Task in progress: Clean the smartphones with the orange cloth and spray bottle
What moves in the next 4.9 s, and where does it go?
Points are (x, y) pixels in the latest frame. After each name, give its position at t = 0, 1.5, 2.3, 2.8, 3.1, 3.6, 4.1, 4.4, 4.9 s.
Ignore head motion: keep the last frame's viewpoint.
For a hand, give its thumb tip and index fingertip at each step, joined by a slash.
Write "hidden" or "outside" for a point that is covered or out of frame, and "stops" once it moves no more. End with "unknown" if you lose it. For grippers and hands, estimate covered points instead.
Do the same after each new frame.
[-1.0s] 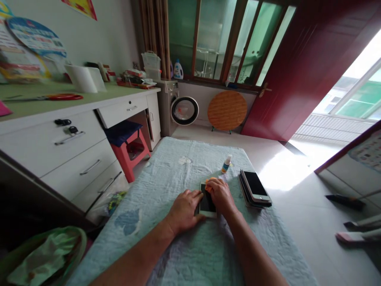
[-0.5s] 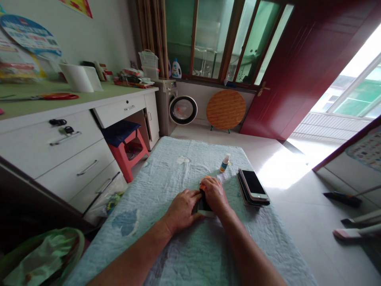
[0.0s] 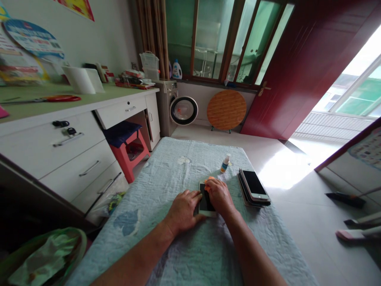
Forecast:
orange cloth: (208, 185) (206, 183) (201, 203) (207, 198) (211, 185) (203, 184) (210, 184) (203, 185) (207, 183)
left hand: (209, 218)/(206, 198) (209, 219)/(204, 191) (204, 215)/(203, 191) (208, 217)/(204, 194) stops
right hand: (209, 186)/(205, 189) (206, 187)/(202, 190) (206, 211)/(199, 216) (211, 202)/(206, 207) (211, 189)/(206, 191) (201, 186)/(198, 190) (211, 186)/(206, 186) (202, 186)/(198, 186) (207, 188)/(202, 188)

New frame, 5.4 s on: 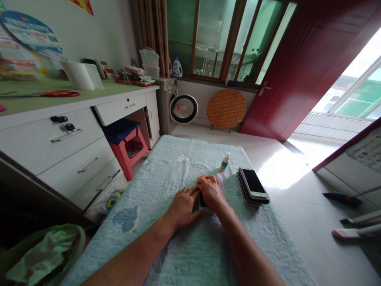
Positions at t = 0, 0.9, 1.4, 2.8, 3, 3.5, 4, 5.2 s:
orange cloth: (202, 181) (213, 185) (212, 190) (204, 181) (203, 181) (201, 207) (207, 198) (203, 192)
white smartphone with black screen: (205, 199) (207, 196) (206, 196) (205, 199) (205, 198) (206, 192) stops
left hand: (208, 214)/(205, 192) (209, 215)/(203, 191) (209, 214)/(203, 191) (209, 215)/(205, 191) (207, 214)/(202, 184) (205, 212)/(203, 186) (206, 212)/(204, 189) (205, 210)/(202, 189)
right hand: (200, 185)/(196, 186) (214, 185)/(210, 187) (213, 191)/(210, 193) (205, 184)/(201, 186) (203, 188)/(199, 191) (206, 212)/(196, 213) (213, 201)/(204, 202) (203, 194)/(200, 198)

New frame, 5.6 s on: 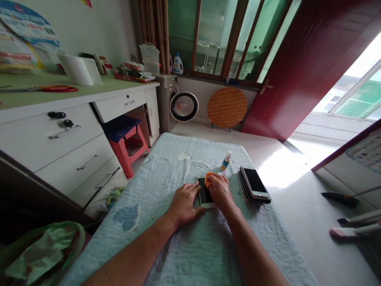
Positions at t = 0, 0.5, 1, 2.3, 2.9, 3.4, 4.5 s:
orange cloth: (208, 179) (201, 178) (208, 178) (208, 179) (208, 177) (204, 181) (210, 207)
right hand: (208, 181)/(205, 183) (202, 182)/(197, 183) (208, 184)/(203, 184) (209, 182)/(205, 184) (205, 180)/(204, 185) (204, 189)/(201, 193) (214, 207)/(205, 209)

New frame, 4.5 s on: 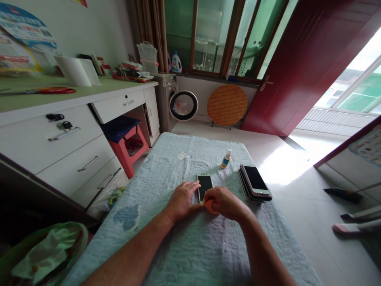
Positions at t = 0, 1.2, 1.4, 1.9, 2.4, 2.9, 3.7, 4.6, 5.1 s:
orange cloth: (210, 205) (210, 180) (209, 178) (204, 173) (210, 174) (199, 174) (199, 174) (212, 176) (218, 197)
right hand: (214, 205)/(205, 208) (211, 180)/(205, 181) (210, 178)/(205, 179) (204, 181)/(197, 175) (209, 176)/(205, 178) (199, 173)/(195, 170) (199, 173)/(195, 169) (213, 175)/(209, 173) (217, 191)/(214, 191)

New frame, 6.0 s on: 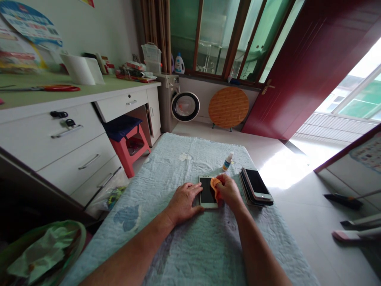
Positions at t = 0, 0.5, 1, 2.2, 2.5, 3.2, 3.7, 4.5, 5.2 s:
orange cloth: (216, 188) (224, 204) (220, 201) (218, 182) (217, 182) (217, 188) (215, 181) (218, 184) (218, 189)
right hand: (215, 182)/(214, 181) (222, 196)/(219, 194) (219, 193)/(218, 190) (217, 181)/(215, 178) (216, 182)/(214, 177) (219, 182)/(217, 179) (212, 182)/(212, 176) (217, 182)/(215, 180) (217, 183)/(216, 183)

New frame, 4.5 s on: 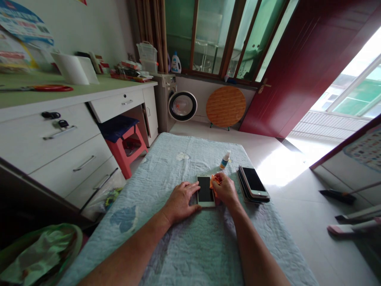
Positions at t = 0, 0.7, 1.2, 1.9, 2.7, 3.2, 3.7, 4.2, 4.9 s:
orange cloth: (215, 183) (215, 187) (214, 181) (220, 200) (208, 190) (208, 181) (200, 175) (198, 178) (198, 191)
left hand: (203, 209)/(202, 188) (202, 208)/(202, 188) (201, 209)/(202, 188) (201, 209)/(201, 188) (205, 209)/(202, 190) (201, 203)/(204, 204) (200, 202)/(202, 207) (207, 217)/(214, 206) (209, 219)/(212, 215)
right hand: (214, 180)/(213, 179) (214, 182)/(214, 182) (213, 176)/(212, 176) (213, 197)/(215, 198) (209, 192)/(208, 191) (213, 181)/(208, 181) (205, 174)/(197, 170) (199, 176)/(193, 176) (193, 196)/(194, 198)

